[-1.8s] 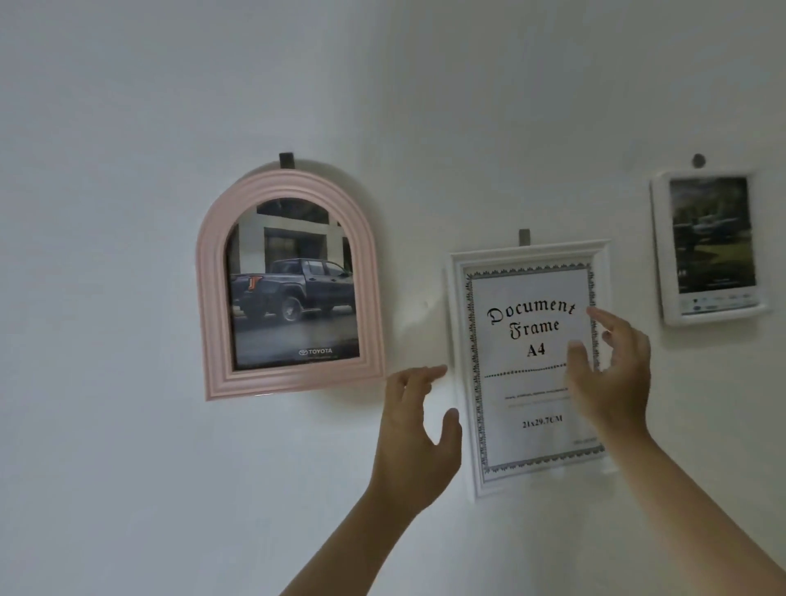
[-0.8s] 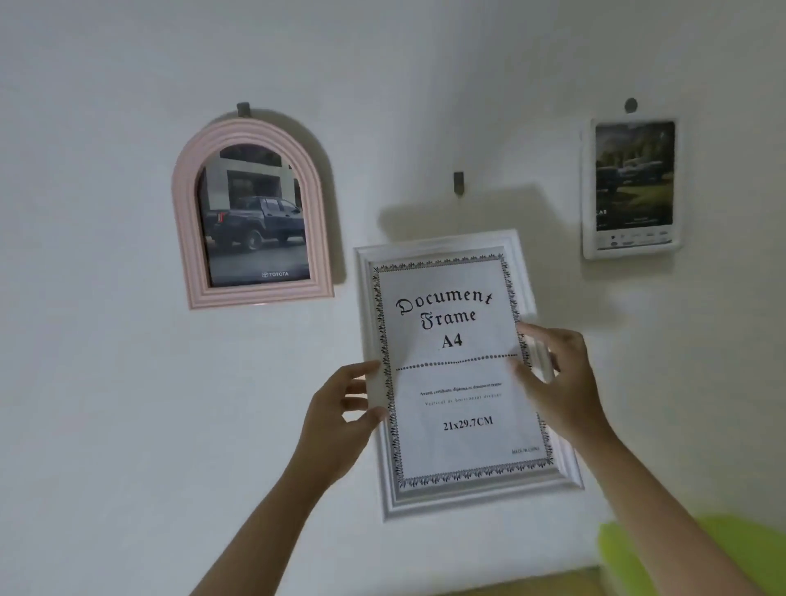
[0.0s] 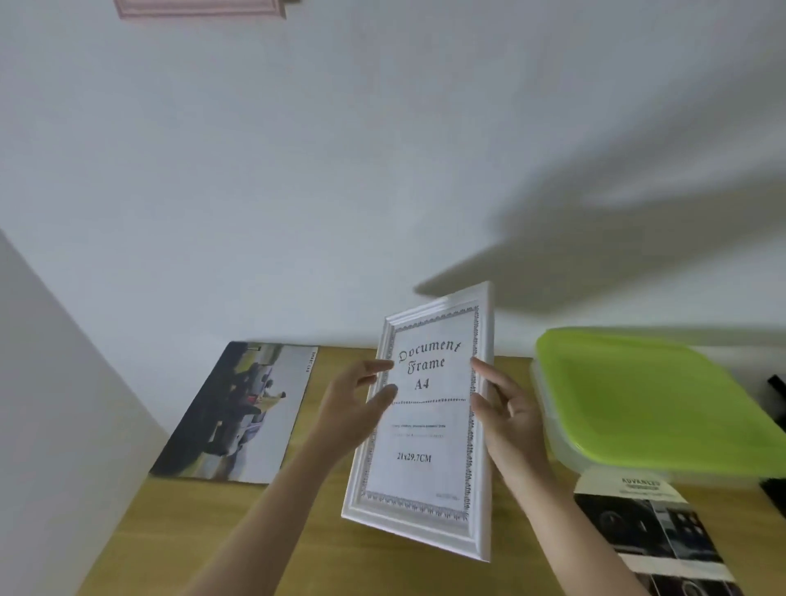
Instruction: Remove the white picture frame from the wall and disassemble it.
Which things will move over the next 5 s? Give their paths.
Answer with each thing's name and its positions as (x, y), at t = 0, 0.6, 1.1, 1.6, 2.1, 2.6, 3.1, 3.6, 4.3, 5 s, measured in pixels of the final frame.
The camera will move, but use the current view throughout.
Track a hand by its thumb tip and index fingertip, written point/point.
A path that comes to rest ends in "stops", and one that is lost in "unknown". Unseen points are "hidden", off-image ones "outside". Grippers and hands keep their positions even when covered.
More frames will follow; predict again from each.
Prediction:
large white picture frame: (424, 415) (485, 402) (480, 383) (424, 439) (407, 470) (394, 466) (377, 458) (351, 450) stops
brown backing board: hidden hidden (469, 384) (417, 439) (402, 471) (388, 467) (369, 459) (364, 459) (357, 455) (347, 443)
white 'Document Frame A4' paper insert: (424, 412) (480, 393) hidden hidden hidden hidden hidden hidden hidden hidden
left hand: (396, 386)/(396, 363) (526, 454)/(518, 410) (418, 384)/(441, 366) (350, 469)/(354, 438) (340, 517)/(336, 484) (323, 512)/(325, 465) (326, 468)/(311, 441) (313, 462)/(313, 439) (298, 465)/(303, 439) (285, 457)/(294, 430)
right hand: (471, 398)/(469, 365) (499, 379)/(505, 349) (495, 395)/(505, 372) (463, 474)/(471, 448) (441, 519)/(454, 492) (424, 579)/(441, 491) (407, 581)/(423, 480) (404, 576)/(419, 479) (387, 568)/(412, 475) (382, 505)/(407, 463)

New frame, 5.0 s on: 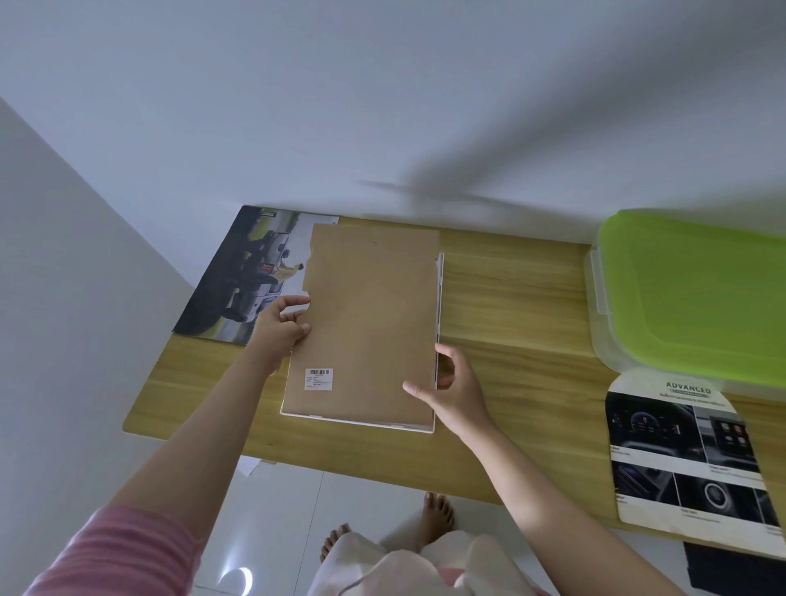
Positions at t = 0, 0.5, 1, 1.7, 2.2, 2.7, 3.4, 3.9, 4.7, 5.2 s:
brown backing board: (367, 322) (376, 310) (497, 342) (508, 349) (504, 336) stops
white 'Document Frame A4' paper insert: hidden hidden (363, 327) (363, 327) (363, 327) (363, 327) (361, 328) (359, 303) (582, 459) (695, 502)
left hand: (303, 331)/(311, 305) (316, 307)/(318, 282) (435, 359)/(438, 334) (474, 392)/(465, 349) (391, 366)/(375, 340) (349, 390)/(294, 383) (351, 390)/(301, 386) (324, 384)/(287, 370) (447, 450)/(474, 430) (593, 454)/(595, 430)
right hand: (401, 385)/(430, 347) (425, 368)/(444, 335) (560, 395)/(562, 360) (536, 418)/(555, 386) (470, 358)/(476, 329) (405, 290)/(416, 259) (401, 317)/(396, 303) (411, 301)/(401, 284) (710, 520)/(749, 509) outside

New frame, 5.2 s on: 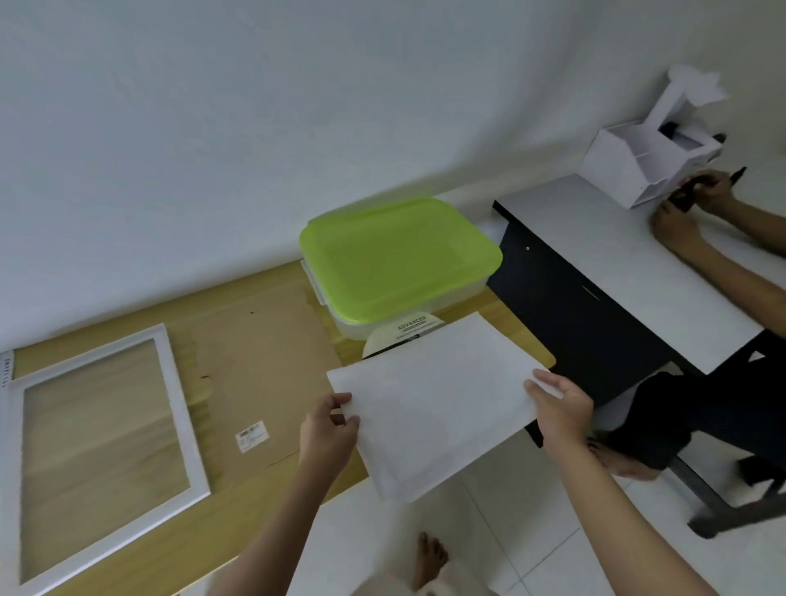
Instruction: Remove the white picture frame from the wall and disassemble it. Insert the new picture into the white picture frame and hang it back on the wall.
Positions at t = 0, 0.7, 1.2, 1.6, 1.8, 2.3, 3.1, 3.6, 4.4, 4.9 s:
white 'Document Frame A4' paper insert: (440, 399) (441, 368) (431, 353) stops
double-sided car picture: (6, 369) (6, 369) (6, 369) (6, 369) (6, 369) (6, 369) outside outside outside (13, 452)
left hand: (354, 416)/(350, 396) (378, 379)/(361, 359) (332, 390)/(327, 372) (62, 539)/(57, 518) outside outside outside outside outside (34, 566)/(4, 553)
right hand: (529, 382)/(533, 371) (512, 356)/(522, 348) (438, 375)/(437, 357) (210, 448)/(209, 432) (93, 485)/(87, 466) outside outside outside (151, 381)/(145, 354) (153, 389)/(165, 358)

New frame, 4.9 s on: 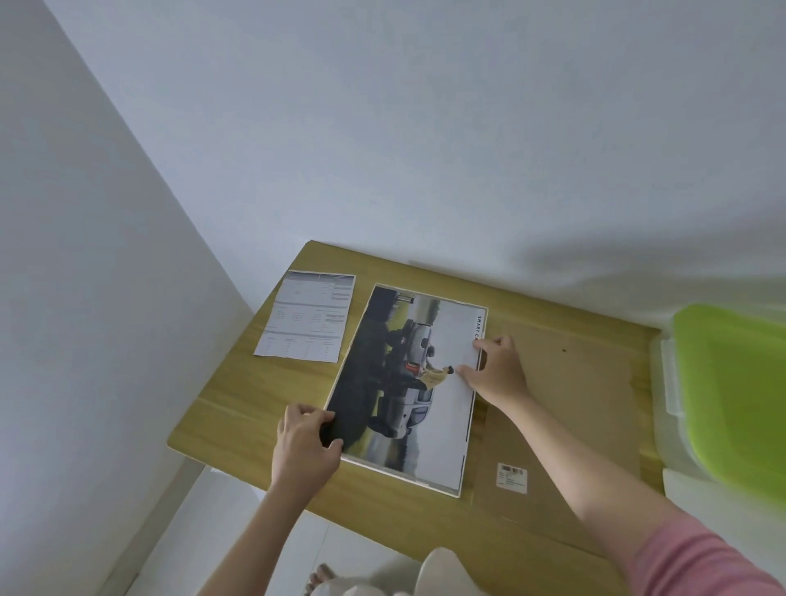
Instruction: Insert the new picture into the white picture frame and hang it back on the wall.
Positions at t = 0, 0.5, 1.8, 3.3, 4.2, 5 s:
brown backing board: (562, 430) (562, 430) (566, 429) (410, 376) stops
left hand: (341, 436)/(331, 409) (353, 436)/(342, 411) (498, 500)/(498, 467) (328, 435)/(326, 409) (336, 409)/(330, 413) (340, 386)/(347, 359)
right hand: (458, 364)/(476, 341) (476, 363)/(484, 341) (605, 497)/(649, 478) (440, 441)/(461, 408) (437, 440)/(462, 412) (446, 391)/(467, 349)

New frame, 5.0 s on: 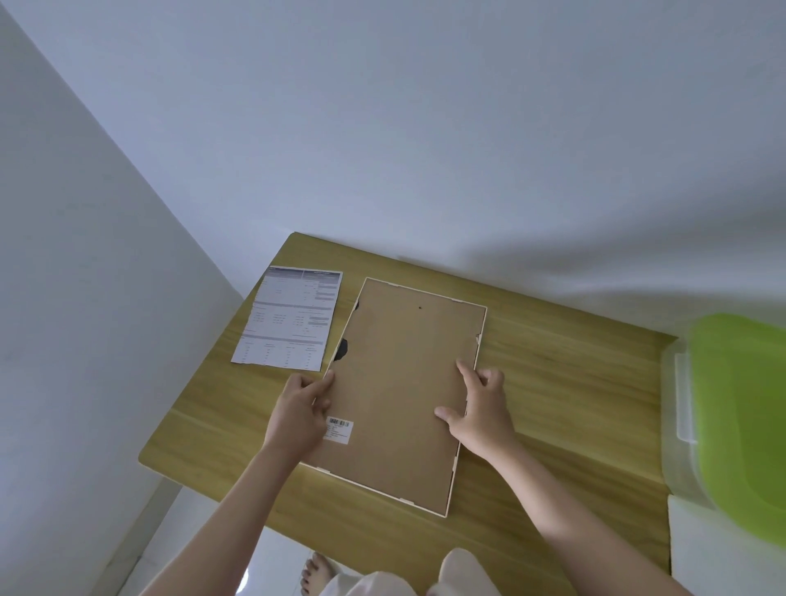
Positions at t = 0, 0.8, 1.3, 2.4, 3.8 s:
large white picture frame: (403, 390) (416, 359) (370, 259) (417, 183) outside
brown backing board: (403, 390) (416, 359) (369, 265) hidden hidden
double-sided car picture: hidden hidden hidden (421, 180) outside
left hand: (322, 400)/(330, 370) (341, 391)/(337, 347) (307, 353)/(293, 322) (234, 266)/(238, 236) outside
right hand: (436, 406)/(460, 360) (461, 361)/(485, 337) (378, 284)/(418, 193) (582, 203)/(631, 94) unknown

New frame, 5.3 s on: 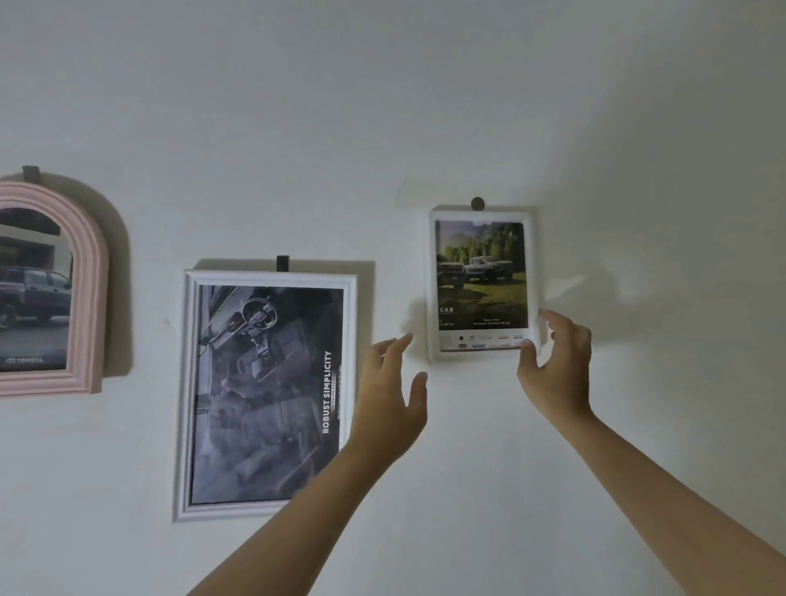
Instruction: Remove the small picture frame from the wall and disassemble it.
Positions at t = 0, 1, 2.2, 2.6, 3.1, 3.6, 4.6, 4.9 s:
small white picture frame: (483, 284) (466, 342) outside outside outside outside outside outside
left hand: (423, 373)/(413, 331) (410, 420)/(415, 383) outside outside outside outside outside outside
right hand: (524, 345)/(539, 311) (525, 358)/(531, 335) outside outside outside outside outside outside

